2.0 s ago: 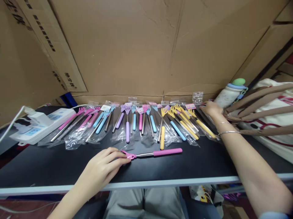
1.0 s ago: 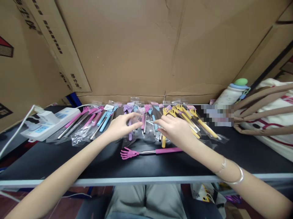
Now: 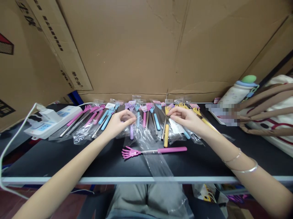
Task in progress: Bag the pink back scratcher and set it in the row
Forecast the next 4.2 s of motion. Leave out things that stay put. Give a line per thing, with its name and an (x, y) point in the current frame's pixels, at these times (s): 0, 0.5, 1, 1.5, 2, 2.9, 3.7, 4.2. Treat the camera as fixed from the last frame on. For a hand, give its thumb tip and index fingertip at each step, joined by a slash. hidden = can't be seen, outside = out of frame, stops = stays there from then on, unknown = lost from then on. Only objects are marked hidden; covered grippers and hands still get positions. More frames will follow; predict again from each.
pink back scratcher: (154, 151) (154, 151) (154, 151) (154, 151) (165, 149) (188, 154) (189, 120) (188, 133)
clear plastic bag: (158, 164) (157, 145) (153, 138) (149, 133) (134, 135) (120, 152) (121, 129) (112, 127)
small pink label: (170, 108) (203, 105) (221, 128) stops
left hand: (137, 119)/(134, 120) (131, 112)/(128, 112) (128, 111)/(126, 110) (122, 107)/(120, 107) (102, 112)/(96, 110) (128, 192)/(142, 160) (148, 134)/(144, 122) (140, 120)/(137, 122)
right hand: (171, 117)/(168, 116) (207, 103)/(202, 98) (219, 128)/(218, 127) (180, 147)/(178, 145) (184, 147)/(183, 146) (208, 158)/(201, 152) (201, 138)/(196, 136) (205, 145)/(194, 146)

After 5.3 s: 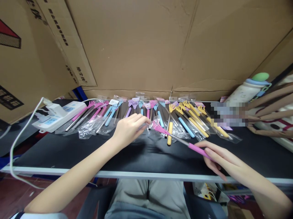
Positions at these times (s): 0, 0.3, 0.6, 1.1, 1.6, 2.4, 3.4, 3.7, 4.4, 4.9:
pink back scratcher: (183, 142) (182, 144) (185, 142) (189, 140) (182, 140) (153, 135) (140, 127) (140, 126) (138, 130) (140, 126)
clear plastic bag: (124, 123) (125, 124) (127, 125) (130, 127) (130, 128) (132, 127) (133, 128) (133, 128) (134, 130) (139, 127)
left hand: (145, 124)/(147, 124) (146, 126)/(150, 125) (146, 127)/(155, 126) (152, 134)/(160, 128) (153, 137)/(161, 132) (152, 134)/(160, 128) (149, 129)/(158, 125) (149, 128)/(158, 123) (160, 136)/(167, 128) (158, 131)/(158, 119)
right hand: (205, 151)/(193, 149) (203, 151)/(192, 150) (206, 146)/(194, 147) (211, 138)/(199, 143) (202, 143)/(192, 143) (182, 147)/(164, 137) (166, 132)/(156, 125) (167, 128)/(155, 126) (162, 129)/(157, 129) (172, 126)/(162, 122)

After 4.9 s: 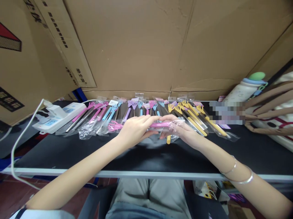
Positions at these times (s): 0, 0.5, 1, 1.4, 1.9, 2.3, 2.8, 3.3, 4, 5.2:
pink back scratcher: (140, 126) (140, 126) (140, 126) (148, 131) (150, 131) (147, 132) (145, 131) (144, 133) (144, 138) (144, 142)
clear plastic bag: (138, 127) (138, 127) (136, 127) (145, 133) (143, 141) (140, 141) (138, 141) (137, 144) (137, 151) (138, 155)
left hand: (157, 131)/(157, 119) (159, 133)/(156, 118) (160, 125)/(154, 114) (167, 118)/(163, 114) (164, 121)/(160, 118) (161, 121)/(158, 117) (161, 120)/(156, 118) (158, 112)/(158, 111) (157, 114)/(156, 115) (157, 114)/(152, 118)
right hand: (171, 125)/(161, 121) (166, 130)/(163, 126) (170, 118)/(167, 118) (178, 100)/(175, 104) (169, 102)/(175, 102) (167, 107)/(164, 103) (164, 109)/(160, 110) (161, 110)/(161, 115) (159, 112)/(158, 118) (157, 115)/(159, 122)

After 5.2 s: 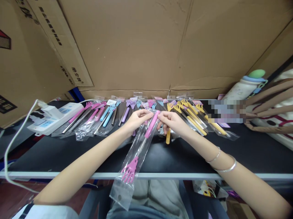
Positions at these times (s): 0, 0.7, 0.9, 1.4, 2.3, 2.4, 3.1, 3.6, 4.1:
pink back scratcher: (143, 142) (144, 147) (146, 146) (158, 96) (149, 122) (149, 123) (151, 129) stops
clear plastic bag: (137, 156) (137, 161) (138, 159) (144, 90) (148, 117) (149, 118) (153, 125) stops
small pink label: (224, 125) (224, 125) (224, 125) (224, 125) (224, 125) (224, 125) (224, 125) (226, 122) (235, 127)
left hand: (156, 114)/(151, 117) (160, 120)/(156, 117) (160, 121)/(158, 118) (145, 108)/(148, 102) (156, 121)/(156, 115) (157, 124)/(157, 117) (156, 127)/(156, 117) stops
right hand: (156, 115)/(158, 121) (153, 113)/(157, 115) (156, 114)/(159, 116) (180, 97)/(184, 102) (163, 142)/(163, 130) (164, 144)/(164, 130) (220, 120)/(215, 116) (220, 123)/(219, 121) (233, 130)/(228, 128)

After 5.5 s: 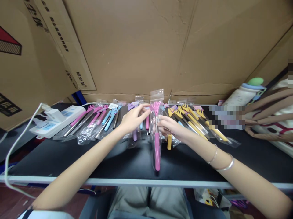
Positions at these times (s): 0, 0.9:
clear plastic bag: (157, 130) (157, 136)
left hand: (149, 110)/(150, 106) (149, 102)/(152, 98)

